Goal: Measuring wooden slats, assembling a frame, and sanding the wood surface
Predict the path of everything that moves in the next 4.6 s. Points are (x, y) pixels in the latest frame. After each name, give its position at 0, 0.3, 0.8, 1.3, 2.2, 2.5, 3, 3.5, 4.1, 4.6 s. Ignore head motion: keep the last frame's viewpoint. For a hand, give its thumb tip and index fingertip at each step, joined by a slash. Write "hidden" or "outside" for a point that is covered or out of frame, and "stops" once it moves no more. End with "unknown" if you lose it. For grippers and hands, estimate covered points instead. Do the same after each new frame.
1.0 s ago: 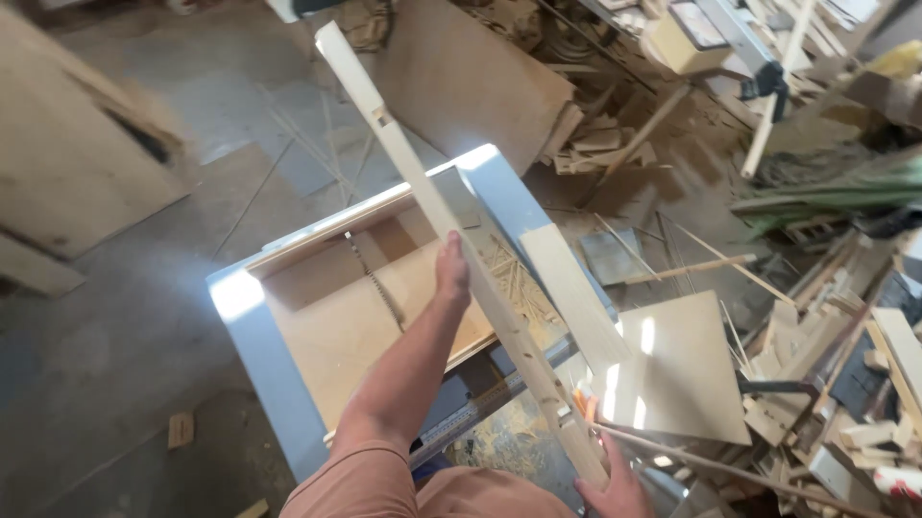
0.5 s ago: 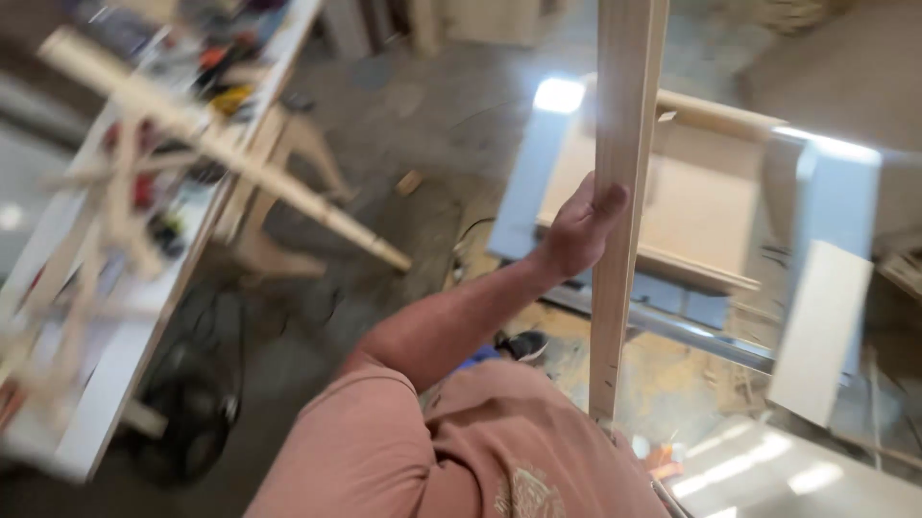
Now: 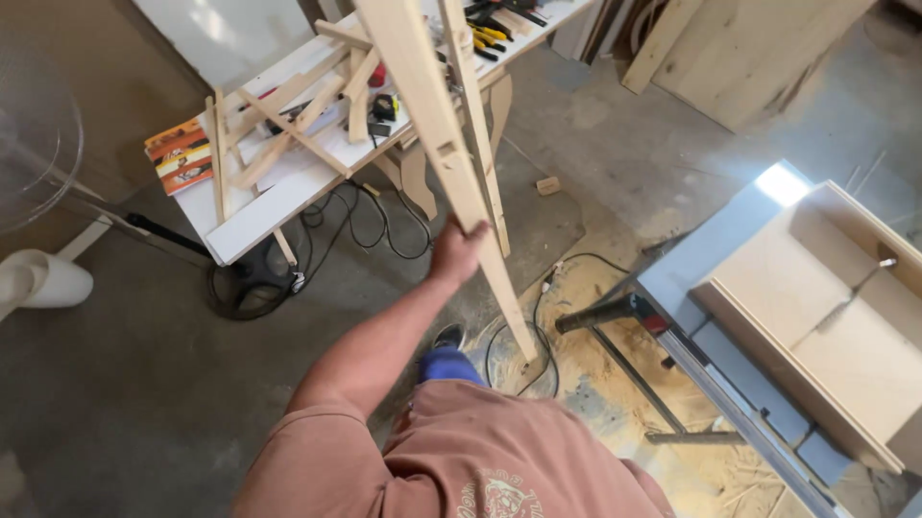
long notched wooden slat: (455, 176) (406, 120) (410, 92) (418, 103) (546, 235) stops
plywood crosscut sled: (828, 319) (828, 319) (828, 319) (828, 319) (828, 319) (819, 295) (804, 302) (845, 285) outside outside
left hand: (490, 222)/(479, 219) (431, 156)/(418, 160) (437, 122)/(426, 121) (445, 127)/(438, 129) (483, 221)/(470, 227) (636, 259)/(634, 239) (732, 322)/(728, 302) (790, 298)/(778, 276) outside outside
right hand: (613, 466)/(609, 459) (582, 392)/(591, 387) (543, 376)/(554, 381) (539, 351)/(551, 358) (727, 416)/(722, 423) (791, 368)/(822, 370) (778, 373)/(787, 371) (835, 346)/(845, 352) outside outside

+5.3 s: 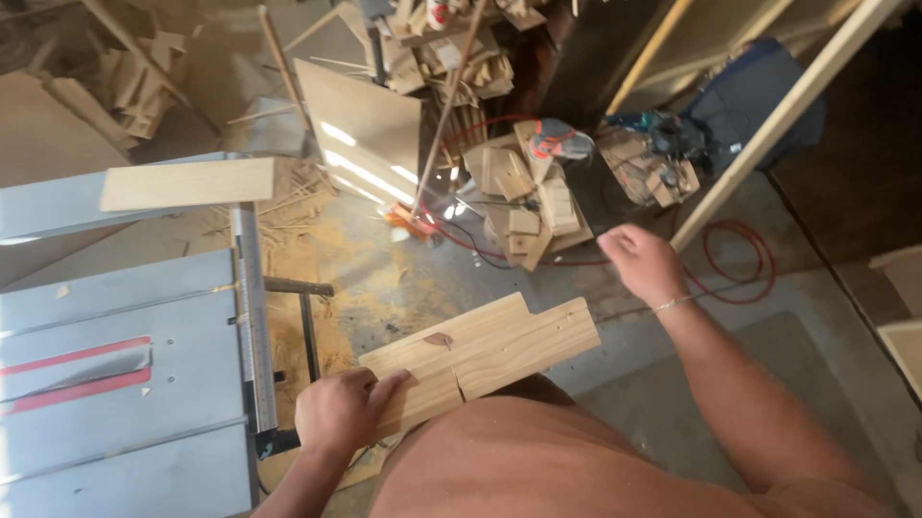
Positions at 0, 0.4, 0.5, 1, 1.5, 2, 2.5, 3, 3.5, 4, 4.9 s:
plywood crosscut sled: (468, 360) (479, 357) (474, 351) (435, 309) (533, 316) (594, 328) (586, 307) (571, 300) (565, 306) (577, 281) (577, 281)
gray and orange electric sander: (558, 141) (558, 141) (558, 141) (558, 141) (558, 141) (558, 141) (558, 141) (558, 141) (558, 141) (514, 139) (480, 161)
left hand: (401, 374)/(365, 410) (436, 384)/(390, 404) (441, 390)/(395, 407) (407, 441)/(389, 436) (421, 446)/(406, 442) outside (452, 488)/(438, 494) (457, 375)/(445, 377) (517, 193)/(530, 147) (499, 158)/(492, 133) (460, 175)/(450, 162)
right hand: (599, 246)/(600, 257) (565, 308)/(532, 342) (550, 309)/(523, 342) (476, 291)/(474, 292) (547, 310)/(545, 309) (599, 329)/(594, 326) (576, 300)/(585, 310) (563, 297)/(560, 294) (550, 321)/(552, 297) (524, 258)/(550, 244) (532, 241)/(538, 252)

